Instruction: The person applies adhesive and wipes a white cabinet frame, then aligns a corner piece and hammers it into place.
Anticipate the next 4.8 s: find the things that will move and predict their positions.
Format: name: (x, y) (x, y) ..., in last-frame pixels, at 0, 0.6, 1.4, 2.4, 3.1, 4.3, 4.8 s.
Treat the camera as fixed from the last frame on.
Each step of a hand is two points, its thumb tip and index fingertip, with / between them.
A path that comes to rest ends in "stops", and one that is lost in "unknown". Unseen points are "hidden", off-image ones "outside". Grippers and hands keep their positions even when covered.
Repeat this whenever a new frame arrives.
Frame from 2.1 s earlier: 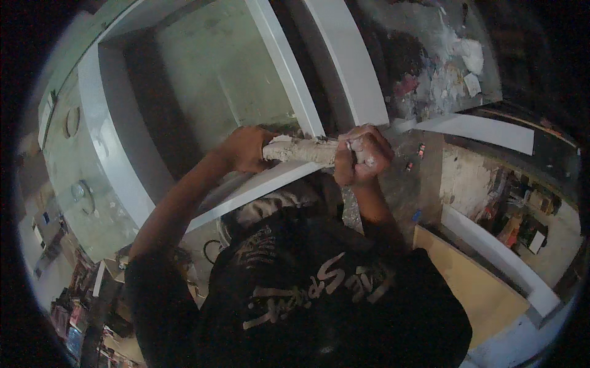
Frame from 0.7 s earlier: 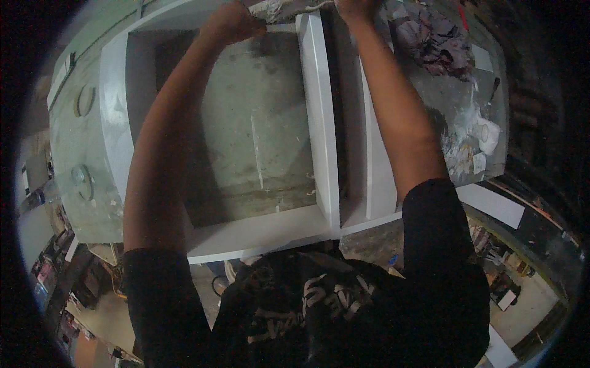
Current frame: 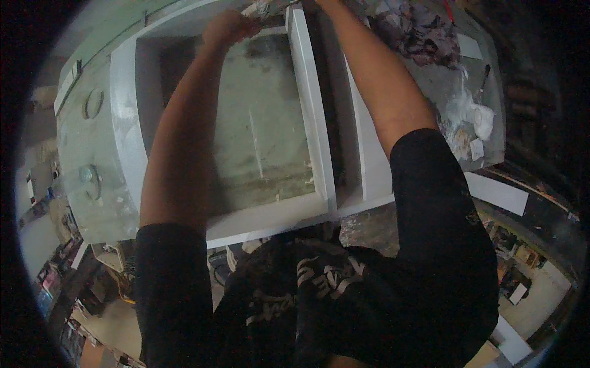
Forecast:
cloth-wrapped wooden block: (272, 6) (293, 89) (316, 199) (414, 210) (338, 216) (237, 227) (179, 238)
left hand: (254, 30)/(242, 26) (258, 116)/(241, 109) (277, 200)/(269, 190) (293, 223)/(302, 207) (245, 240)/(243, 226) (179, 249)/(172, 243) (172, 248)/(167, 234)
right hand: outside (333, 63)/(341, 72) (355, 191)/(363, 202) (406, 242)/(394, 229) (340, 252)/(349, 219) (229, 264)/(243, 240) (192, 255)/(201, 247)

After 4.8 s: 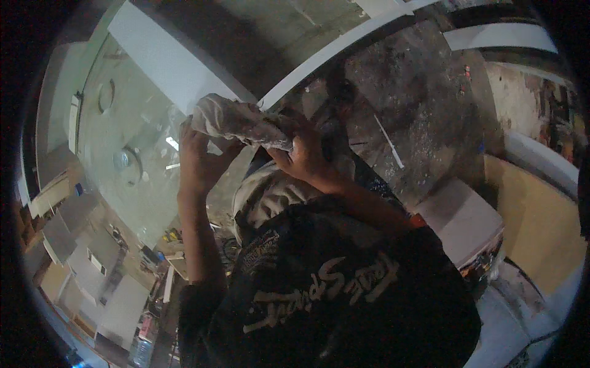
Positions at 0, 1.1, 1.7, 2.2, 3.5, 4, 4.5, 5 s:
cloth-wrapped wooden block: (244, 124) (271, 129) (293, 105) (285, 122) (326, 89) (315, 71) (320, 55) (349, 27)
left hand: (238, 142)/(224, 118) (256, 137)/(238, 108) (260, 129)/(259, 95) (261, 120)/(261, 90) (282, 106)/(276, 83) (286, 93)/(284, 79) (308, 67)/(308, 58) (341, 51)/(340, 31)
right hand: (270, 144)/(277, 121) (278, 135)/(287, 111) (271, 121)/(291, 101) (266, 123)/(286, 105) (301, 93)/(323, 75) (307, 75)/(326, 58) (324, 59)/(343, 47) (351, 34)/(370, 26)

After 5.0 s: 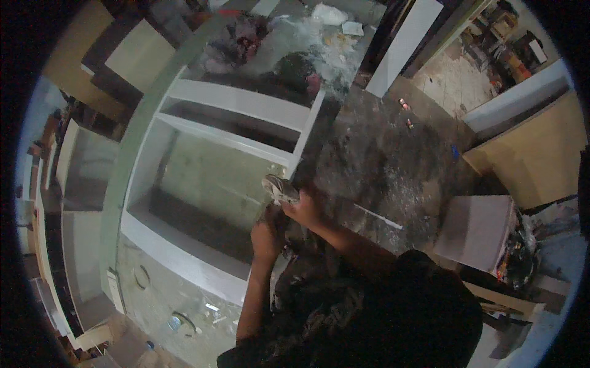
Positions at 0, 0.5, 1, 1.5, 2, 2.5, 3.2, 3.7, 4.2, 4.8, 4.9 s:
cloth-wrapped wooden block: (280, 190) (284, 205) (282, 194) (303, 170) (310, 162) (315, 150) (323, 191) (208, 211) stops
small dark sandpaper piece: hidden hidden hidden hidden hidden hidden (251, 269) (217, 310) (229, 327) (233, 321) (234, 321)
left hand: (282, 219)/(274, 205) (284, 226)/(281, 222) (281, 223)/(276, 217) (282, 225)/(275, 213) (281, 222)/(275, 215) (275, 233)/(271, 224) (270, 270)/(258, 259) (222, 305)/(207, 313) (245, 323)/(214, 325) (250, 322)/(219, 316) (250, 323)/(223, 317)
right hand: (282, 201)/(290, 186) (282, 217)/(295, 199) (285, 207)/(297, 186) (297, 183)/(311, 167) (299, 177)/(316, 151) (302, 168)/(314, 150) (317, 156)/(309, 155) (220, 193)/(228, 177) (255, 236)/(256, 221) (260, 310)/(256, 307) (258, 313)/(253, 310)

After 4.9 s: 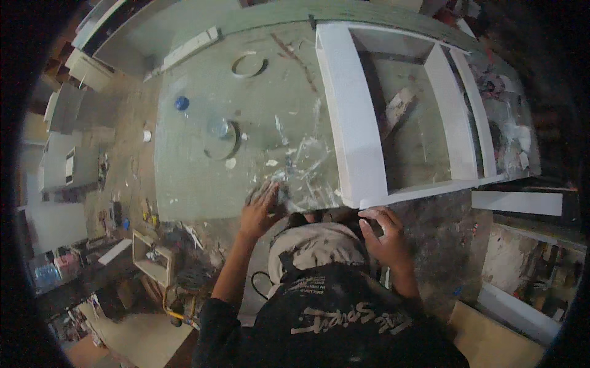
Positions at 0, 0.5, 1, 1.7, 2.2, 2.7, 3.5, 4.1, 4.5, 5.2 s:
dark metal cutter blade: (313, 22) (313, 22) (313, 22) (313, 20) (417, 82) (511, 210) (487, 191) (484, 189) stops
left hand: (285, 217)/(275, 184) (301, 70)/(292, 61) (310, 40)/(300, 33) (289, 17)/(279, 13) (436, 115)/(459, 96) (473, 197)/(487, 170) (468, 190)/(477, 160) (473, 181)/(477, 160) (476, 184)/(478, 169) (475, 182)/(478, 173)
right hand: (366, 222)/(366, 215) (387, 203)/(389, 196) (421, 237)/(424, 236) (428, 214)/(429, 212) (453, 182)/(472, 173) (471, 200)/(471, 198) (466, 180)/(472, 182) (468, 181)/(473, 182) (467, 179)/(475, 182) (468, 185)/(474, 184)

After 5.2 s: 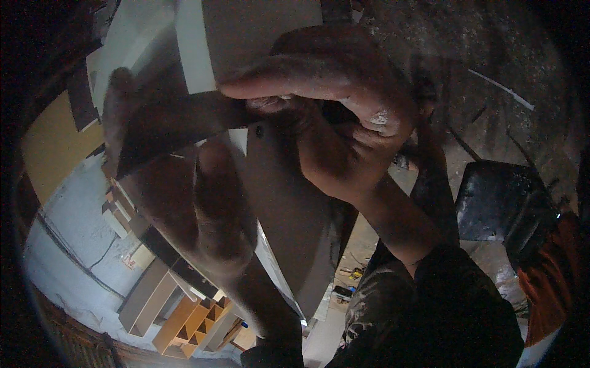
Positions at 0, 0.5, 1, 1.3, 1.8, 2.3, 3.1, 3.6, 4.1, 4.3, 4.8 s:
dark metal cutter blade: (187, 120) (178, 126) (164, 130) (167, 129) (182, 137) (192, 152) (206, 162) (248, 81) (543, 135) hidden (573, 149)
left hand: (210, 145)/(183, 75) (202, 156)/(141, 84) (179, 158)/(109, 104) (188, 153)/(115, 103) (195, 158)/(113, 118) (209, 175)/(97, 147) (230, 179)/(116, 126) (236, 150)/(140, 104) (265, 156)/(275, 80) (259, 134)/(259, 62) (274, 154)/(278, 70)
right hand: (283, 77)/(242, 92) (289, 92)/(238, 95) (292, 80)/(239, 85) (306, 74)/(265, 66) (284, 80)/(255, 66) (285, 89)/(265, 69) (279, 88)/(274, 63) (305, 59)/(307, 43) (547, 143)/(541, 124) (580, 158)/(575, 143) (580, 168)/(570, 157)

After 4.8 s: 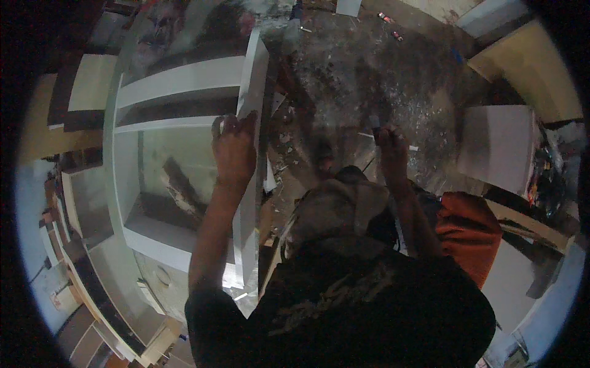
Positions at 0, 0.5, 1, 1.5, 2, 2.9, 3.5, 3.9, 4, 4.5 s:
dark metal cutter blade: (376, 127) (364, 128) (343, 111) (292, 116) (254, 116) (326, 140) (353, 151) hidden hidden hidden
left hand: (244, 138)/(254, 111) (245, 137)/(255, 117) (271, 143)/(270, 125) (265, 137)/(266, 132) (266, 133)/(270, 126) (341, 145)/(342, 140) (362, 361)/(383, 345) (382, 332)/(368, 324) (392, 321)/(378, 313) (285, 299)/(283, 303)
right hand: (383, 131)/(378, 132) (369, 129)/(367, 131) (336, 115)/(334, 115) (295, 122)/(296, 114) (265, 103)/(252, 103) (277, 92)/(263, 104) (365, 147)/(361, 145) (355, 141)/(357, 140) (357, 136)/(359, 135) (335, 126)/(334, 124)

